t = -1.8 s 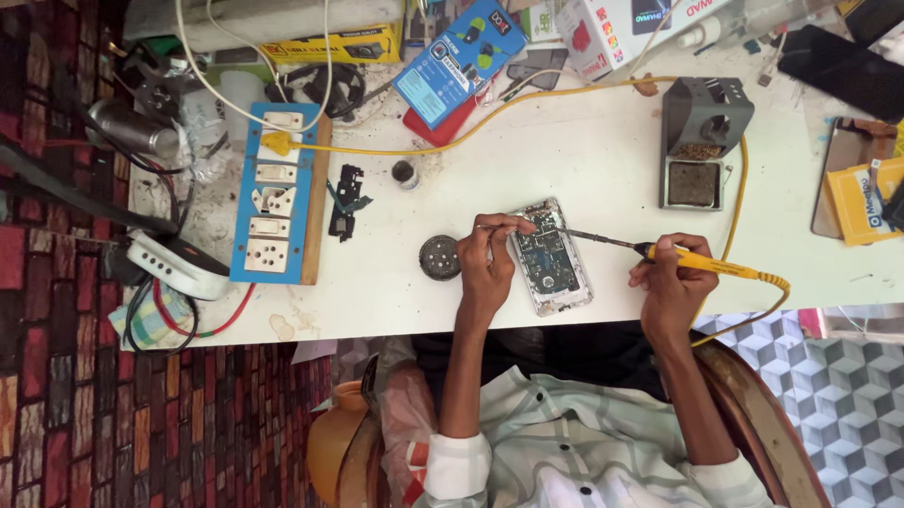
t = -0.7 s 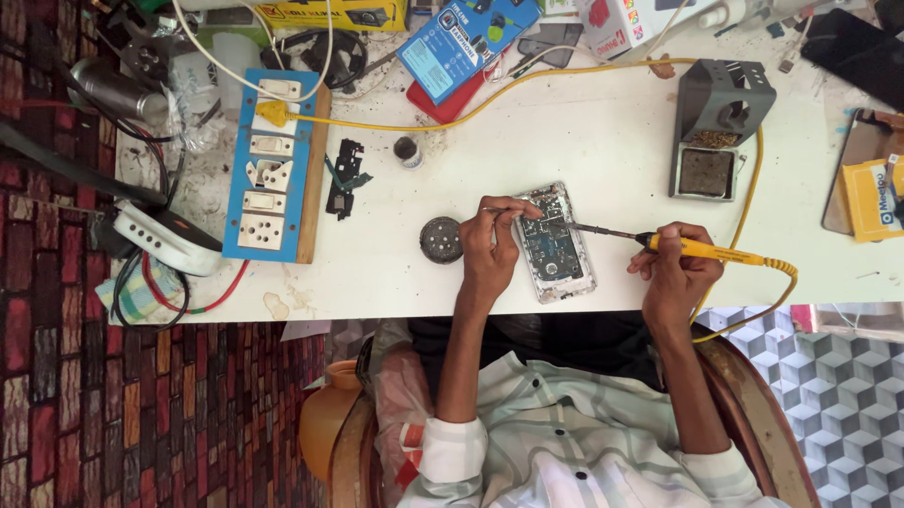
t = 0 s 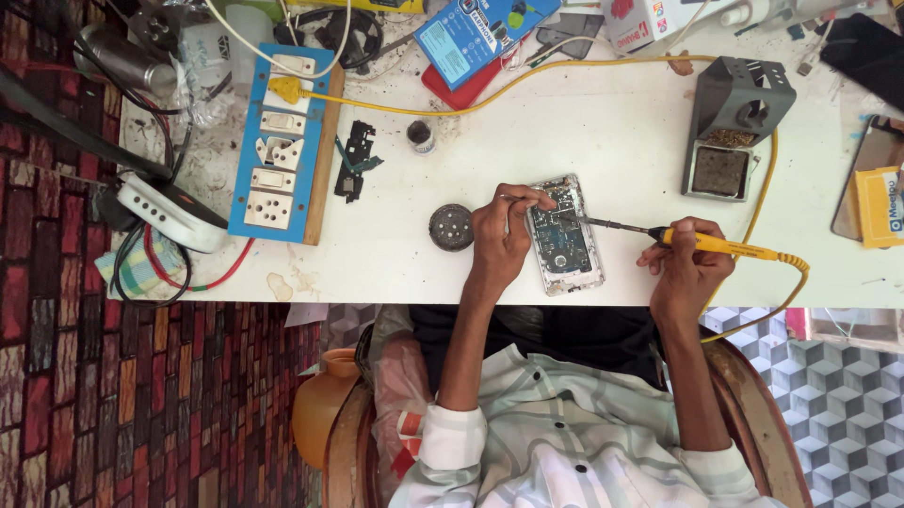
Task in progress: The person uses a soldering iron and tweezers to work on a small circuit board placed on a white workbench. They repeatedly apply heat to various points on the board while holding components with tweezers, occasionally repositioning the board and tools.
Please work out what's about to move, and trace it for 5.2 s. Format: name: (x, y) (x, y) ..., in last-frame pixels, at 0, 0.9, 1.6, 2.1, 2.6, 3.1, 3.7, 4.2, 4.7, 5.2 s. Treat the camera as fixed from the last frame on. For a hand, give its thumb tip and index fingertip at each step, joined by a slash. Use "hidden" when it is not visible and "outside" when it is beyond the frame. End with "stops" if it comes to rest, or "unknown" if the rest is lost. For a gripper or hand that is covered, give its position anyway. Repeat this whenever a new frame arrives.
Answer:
yellow soldering iron: (689, 238) (688, 240) (679, 233) (677, 233) (677, 234) (679, 235) (696, 232) (720, 229) (720, 240) (717, 254)
right hand: (687, 221)/(677, 228) (686, 222)/(674, 231) (684, 214)/(669, 224) (678, 215)/(666, 223) (678, 216)/(666, 224) (680, 218)/(670, 223) (712, 214)/(689, 230) (715, 211)/(717, 213) (724, 220)/(711, 233) (731, 234)/(713, 249)

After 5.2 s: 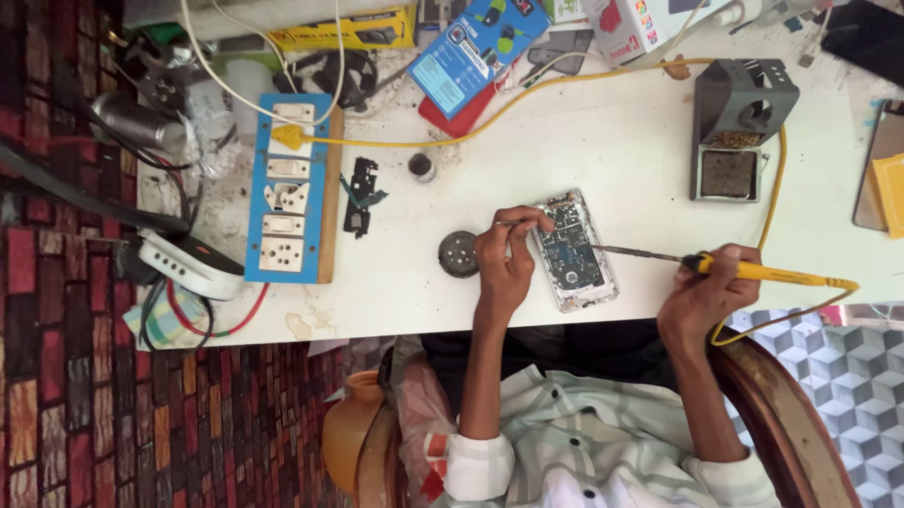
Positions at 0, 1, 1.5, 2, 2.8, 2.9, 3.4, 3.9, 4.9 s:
left hand: (522, 220)/(536, 216) (533, 204)/(539, 203) (533, 209)/(541, 207) (532, 210)/(541, 201) (532, 219)/(547, 210) (533, 218)/(547, 212) (538, 217)/(550, 211) (531, 219)/(544, 210) (536, 210)/(544, 205)
right hand: (736, 245)/(719, 261) (712, 236)/(708, 252) (710, 233)/(705, 247) (723, 239)/(715, 258) (714, 236)/(711, 254) (715, 235)/(712, 255) (712, 237)/(707, 257) (719, 243)/(714, 262) (708, 241)/(706, 258)

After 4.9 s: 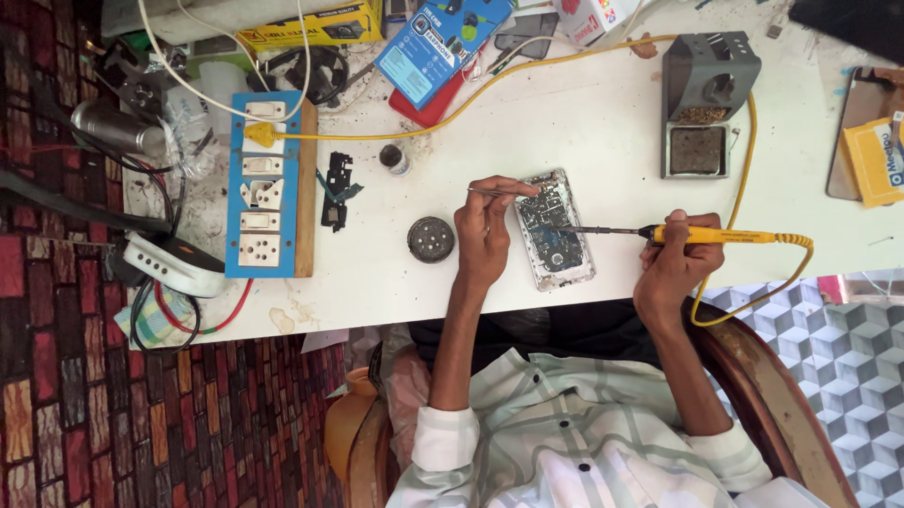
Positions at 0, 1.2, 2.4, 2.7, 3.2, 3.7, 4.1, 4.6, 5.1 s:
yellow soldering iron: (679, 234) (677, 233) (703, 236) (694, 237) (694, 251) (701, 251) (695, 247) stops
metal tweezers: (504, 190) (524, 181) (527, 188) (523, 186) (524, 181) stops
left hand: (505, 190)/(512, 185) (521, 176)/(536, 179) (534, 187)/(535, 201) (529, 184)/(529, 197) (525, 182)/(531, 194) (535, 178)/(542, 185) (531, 180)/(536, 190) stops
right hand: (678, 214)/(678, 232) (675, 212)/(673, 231) (703, 213)/(701, 227) (689, 223)/(682, 223) (695, 228)/(685, 245) (708, 227)/(698, 242) (694, 224)/(684, 250) (691, 231)/(686, 251) (688, 238)/(684, 258)

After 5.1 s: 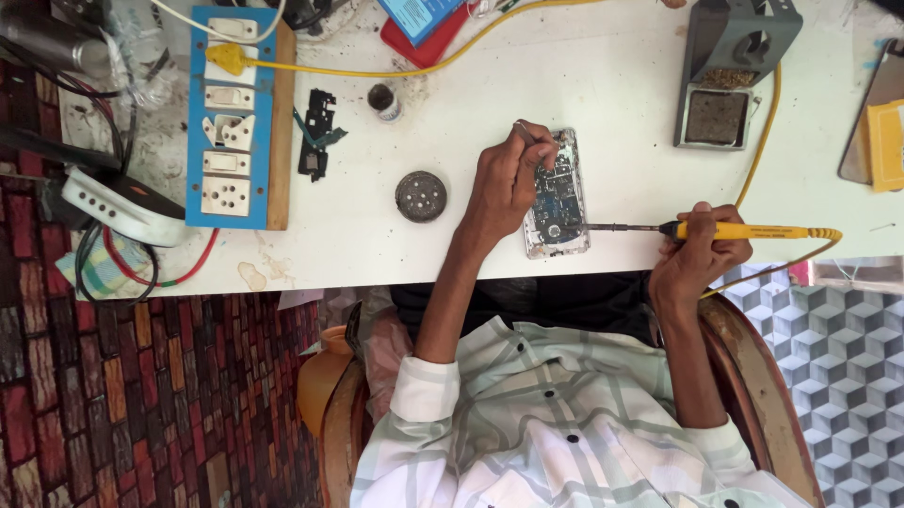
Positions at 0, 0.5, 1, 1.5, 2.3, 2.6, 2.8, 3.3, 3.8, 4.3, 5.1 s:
yellow soldering iron: (702, 230) (703, 233) (707, 237) (708, 233) (707, 231) (710, 231) (718, 230) (734, 225) (728, 214) (724, 208) (715, 203)
metal tweezers: (533, 138) (534, 138) (534, 136) (532, 138) (537, 141) (540, 142) (538, 134) (534, 156) (530, 175) (526, 193) (493, 177)
opened phone with exposed circuit board: (554, 193) (554, 193) (554, 193) (554, 193) (554, 193) (554, 193) (554, 193) (553, 191) (563, 174) (556, 173) (555, 178)
left hand: (541, 141)/(547, 153) (542, 143)/(547, 152) (539, 140)/(548, 146) (539, 141)/(547, 151) (545, 139)/(551, 149) (549, 140)/(551, 153) (549, 133)/(560, 141) (562, 207)/(545, 119) (535, 191)/(476, 185) (532, 223)/(509, 177) (534, 203)/(498, 173)
right hand: (699, 214)/(692, 235) (703, 209)/(694, 232) (711, 210)/(700, 236) (714, 207)/(702, 231) (711, 205)/(694, 229) (711, 206)/(695, 229) (719, 206)/(714, 227) (749, 201)/(737, 225) (738, 188)/(721, 216) (735, 181)/(717, 205) (726, 175)/(710, 199)

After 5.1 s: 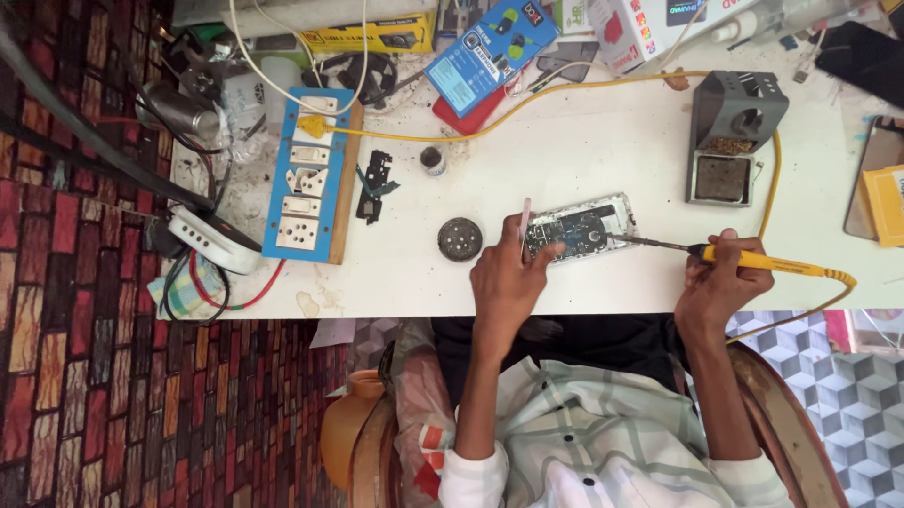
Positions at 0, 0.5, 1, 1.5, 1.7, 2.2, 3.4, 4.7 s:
metal tweezers: (524, 226) (522, 213) (550, 179) (518, 210) (512, 209) (532, 193) (532, 209) (534, 210)
left hand: (560, 248)/(528, 223) (528, 209)/(534, 200) (550, 171)/(563, 168) (519, 206)/(533, 204) (501, 197)/(514, 191) (532, 185)/(547, 179) (544, 205)/(550, 212) (546, 206)/(553, 215)

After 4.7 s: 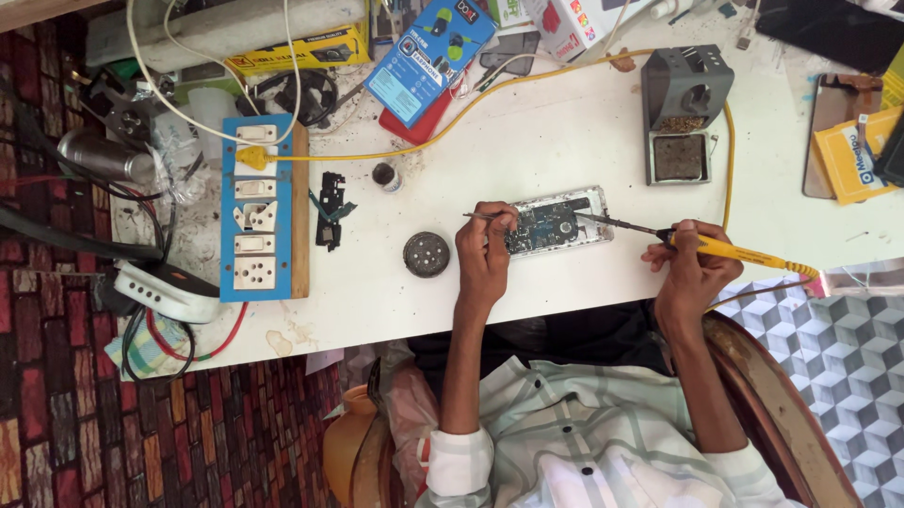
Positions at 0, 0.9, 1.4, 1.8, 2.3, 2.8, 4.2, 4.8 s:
yellow soldering iron: (695, 241) (685, 242) (683, 242) (689, 239) (682, 242) (686, 239) (681, 237) (675, 243)
right hand: (689, 224)/(677, 232) (672, 224)/(669, 238) (672, 224)/(671, 239) (679, 221)/(674, 236) (673, 223)/(668, 241) (678, 220)/(676, 239) (673, 220)/(669, 236) (665, 224)/(662, 240)

